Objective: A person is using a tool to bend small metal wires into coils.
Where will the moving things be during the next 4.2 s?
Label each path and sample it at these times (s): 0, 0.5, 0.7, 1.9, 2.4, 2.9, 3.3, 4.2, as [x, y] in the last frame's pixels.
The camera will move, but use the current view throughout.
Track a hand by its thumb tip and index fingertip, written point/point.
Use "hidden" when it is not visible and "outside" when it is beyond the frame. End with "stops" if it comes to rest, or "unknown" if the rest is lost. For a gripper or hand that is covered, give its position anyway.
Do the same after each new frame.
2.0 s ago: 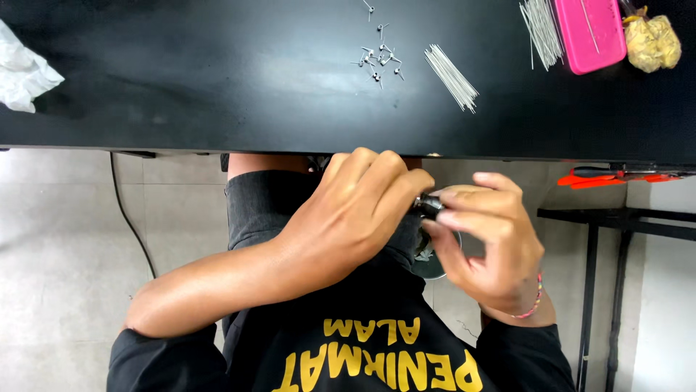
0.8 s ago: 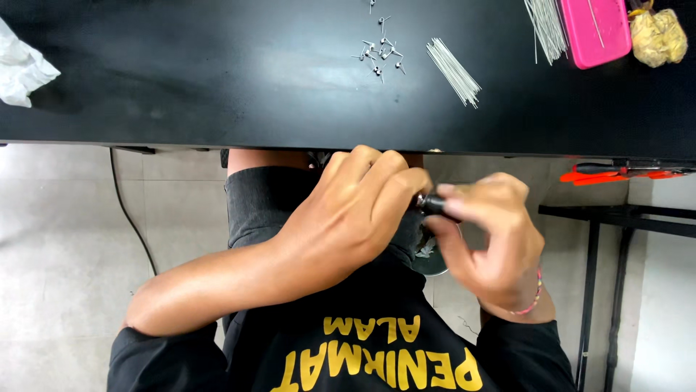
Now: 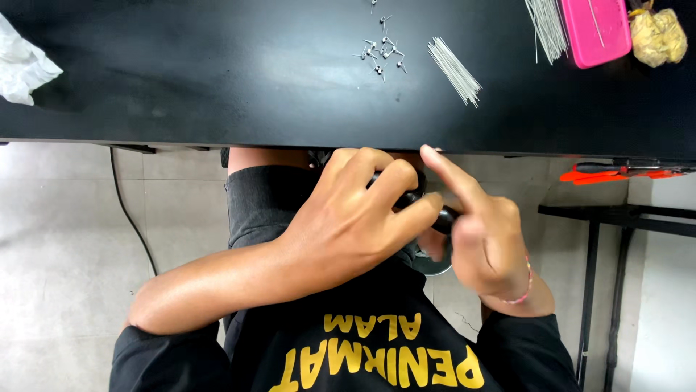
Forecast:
black-handled coiling rod: [403, 197] [379, 176] [398, 195] hidden hidden [393, 159] [411, 228] [413, 188]
black coil winder cap: [445, 220] [439, 209] [442, 220] [478, 114] [474, 132] [465, 196] [469, 191] [476, 183]
thin metal wire: hidden hidden hidden hidden hidden [451, 165] [437, 234] [451, 171]
left hand: [446, 208]/[428, 200] [408, 185]/[395, 209] [441, 200]/[438, 181] [378, 105]/[357, 74] [411, 102]/[410, 57] [391, 165]/[388, 149] [397, 209]/[399, 206] [412, 194]/[438, 177]
right hand: [469, 214]/[427, 154] [465, 193]/[469, 155] [463, 193]/[440, 167] [458, 96]/[465, 83] [455, 100]/[449, 124] [479, 168]/[480, 182] [469, 221]/[484, 231] [494, 157]/[479, 181]

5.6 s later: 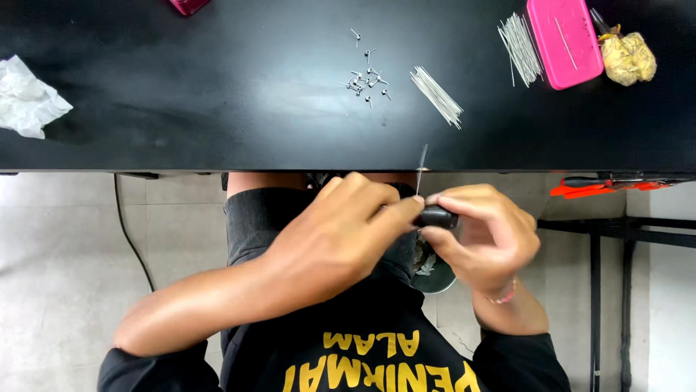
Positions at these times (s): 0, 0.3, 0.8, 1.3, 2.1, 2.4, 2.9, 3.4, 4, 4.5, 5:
black-handled coiling rod: hidden [385, 201] [377, 197] [368, 194] [367, 196] [366, 197] [369, 200] [400, 214] [363, 201] [377, 205] [382, 211]
black coil winder cap: [437, 217] [433, 214] [434, 219] [427, 223] [429, 227] [425, 227] [431, 227] [420, 218] [432, 233] [416, 222] [425, 236]
thin metal wire: [421, 172] [419, 185] [432, 198] [410, 208] hidden hidden hidden [406, 212] hidden hidden hidden
left hand: [402, 224]/[416, 203] [412, 205]/[411, 197] [401, 203]/[411, 199] [386, 196]/[381, 225] [393, 204]/[406, 203] [395, 205]/[382, 227] [400, 204]/[407, 203] [389, 201]/[400, 202] [386, 201]/[391, 217] [388, 205]/[399, 204] [398, 200]/[409, 207]
right hand: [422, 222]/[440, 201] [421, 175]/[434, 234] [428, 231]/[441, 216] [447, 196]/[425, 165] [421, 229]/[427, 204] [447, 212]/[454, 166] [431, 229]/[422, 186] [418, 227]/[434, 224] [414, 231]/[415, 194] [414, 230]/[422, 223] [441, 226]/[423, 189]

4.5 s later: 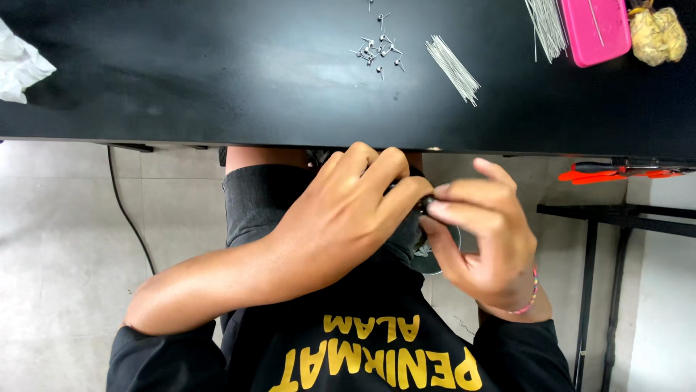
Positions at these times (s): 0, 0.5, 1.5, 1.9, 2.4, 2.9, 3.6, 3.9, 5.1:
black-handled coiling rod: [391, 187] [397, 195] [376, 135] [355, 59] [408, 96] [416, 224] [424, 228] [407, 178] [399, 179]
black coil winder cap: [432, 207] [441, 223] [483, 111] [485, 134] [488, 168] [467, 240] [489, 239] [471, 156] [448, 202]
thin metal wire: hidden hidden hidden hidden [439, 146] [446, 224] [442, 233] [440, 142] hidden
left hand: [403, 187]/[415, 187] [415, 183]/[427, 190] [386, 159]/[365, 129] [376, 81]/[340, 49] [419, 132]/[411, 135] [397, 208]/[393, 201] [417, 230]/[448, 232] [411, 192]/[430, 162] [432, 185]/[438, 173]
right hand: [428, 215]/[438, 209] [460, 213]/[440, 172] [478, 110]/[459, 96] [474, 75]/[472, 83] [453, 145]/[457, 151] [484, 220]/[474, 224] [465, 240]/[463, 232] [470, 168]/[472, 142] [443, 156]/[443, 226]

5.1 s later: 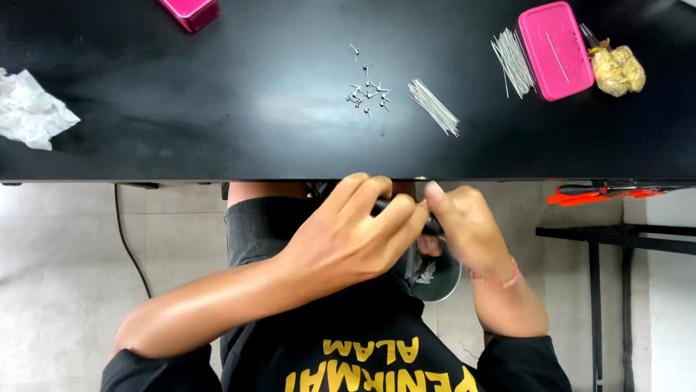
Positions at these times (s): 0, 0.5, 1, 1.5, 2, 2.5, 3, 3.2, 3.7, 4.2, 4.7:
black-handled coiling rod: [382, 205] [378, 202] [375, 200] [374, 206] [401, 220] [373, 205] [387, 220] [405, 224] [372, 210] [387, 215] [374, 203]
black coil winder cap: [433, 224] [433, 224] [429, 229] [427, 241] [424, 222] [426, 245] [435, 238] [419, 227] [428, 245] [433, 233] [432, 236]
thin metal wire: hidden [433, 200] [424, 207] [416, 214] [407, 220] [408, 221] [410, 223] [411, 223] hidden hidden hidden
left hand: [410, 209]/[416, 199] [402, 209]/[408, 208] [395, 205]/[390, 228] [406, 211]/[418, 210] [393, 208]/[398, 212] [401, 208]/[405, 219] [404, 213]/[418, 212] [395, 210]/[408, 207] [431, 232]/[406, 221] [397, 209]/[417, 206] [418, 218]/[418, 211]
right hand: [425, 183]/[431, 247] [432, 233]/[437, 223] [448, 207]/[426, 181] [437, 222]/[412, 183] [421, 230]/[439, 226] [437, 242]/[417, 203] [427, 244]/[426, 196] [417, 234]/[426, 235] [448, 228]/[416, 200] [425, 245]/[431, 194] [452, 212]/[427, 180]

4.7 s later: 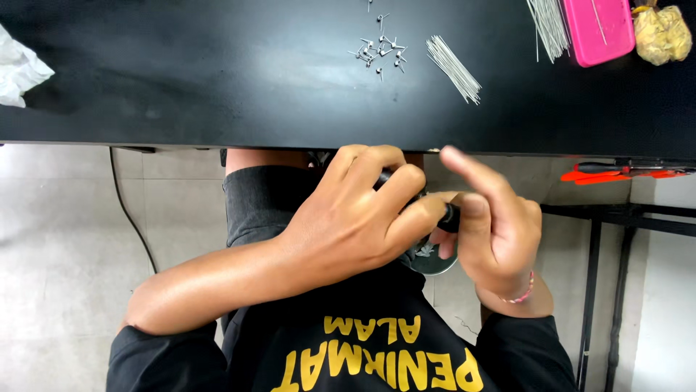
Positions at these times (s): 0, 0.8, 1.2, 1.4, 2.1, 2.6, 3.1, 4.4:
black-handled coiling rod: [386, 180] [363, 189] [370, 128] [369, 122] [364, 94] [405, 100] [413, 232] [417, 197]
black coil winder cap: [448, 218] [456, 218] [494, 126] [478, 109] [481, 150] [485, 186] [463, 242] [480, 205]
thin metal wire: hidden hidden hidden hidden hidden [434, 153] [444, 230] [454, 155]
left hand: [437, 198]/[437, 190] [437, 249]/[439, 212] [384, 143]/[369, 117] [379, 94]/[343, 32] [378, 110]/[352, 98] [410, 138]/[409, 137] [397, 212]/[398, 216] [427, 213]/[439, 184]
right hand: [474, 193]/[446, 154] [482, 184]/[409, 160] [480, 128]/[469, 120] [456, 86]/[466, 76] [469, 72]/[469, 83] [451, 162]/[453, 165] [478, 229]/[471, 226] [478, 220]/[478, 195]

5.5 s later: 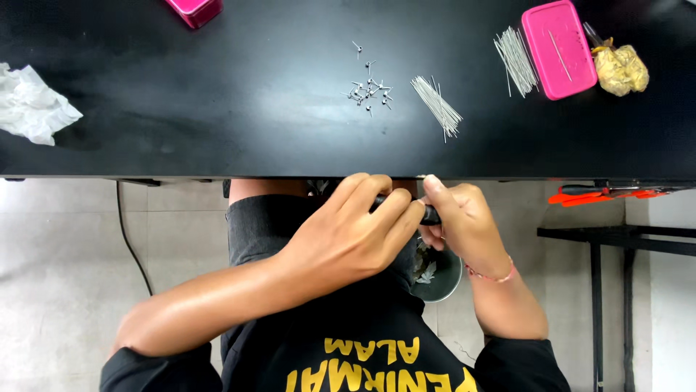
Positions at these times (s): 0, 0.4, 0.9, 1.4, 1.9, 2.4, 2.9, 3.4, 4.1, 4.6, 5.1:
black-handled coiling rod: [381, 203] [392, 204] [387, 204] [396, 207] [405, 211] [392, 208] [390, 205] [376, 199] [385, 205] [387, 212] [392, 211]
black coil winder cap: [432, 216] [427, 214] [439, 215] [430, 218] [426, 213] [428, 236] [433, 224] [431, 231] [427, 224] [427, 236] [425, 231]
thin metal wire: hidden hidden [409, 246] [443, 196] [427, 192] hidden hidden hidden hidden hidden hidden
left hand: [404, 206]/[403, 203] [391, 204]/[400, 203] [413, 217]/[430, 195] [406, 218]/[424, 199] [393, 202]/[412, 197] [413, 202]/[403, 211] [402, 203]/[418, 198] [399, 201]/[403, 217] [393, 202]/[405, 205] [412, 209]/[410, 211] [403, 200]/[398, 216]
right hand: [427, 178]/[424, 231] [420, 224]/[428, 222] [428, 226]/[443, 213] [441, 199]/[447, 223] [423, 213]/[417, 228] [443, 214]/[419, 198] [428, 235]/[428, 193] [448, 206]/[427, 177] [417, 230]/[425, 211] [443, 211]/[422, 187] [440, 214]/[400, 178]

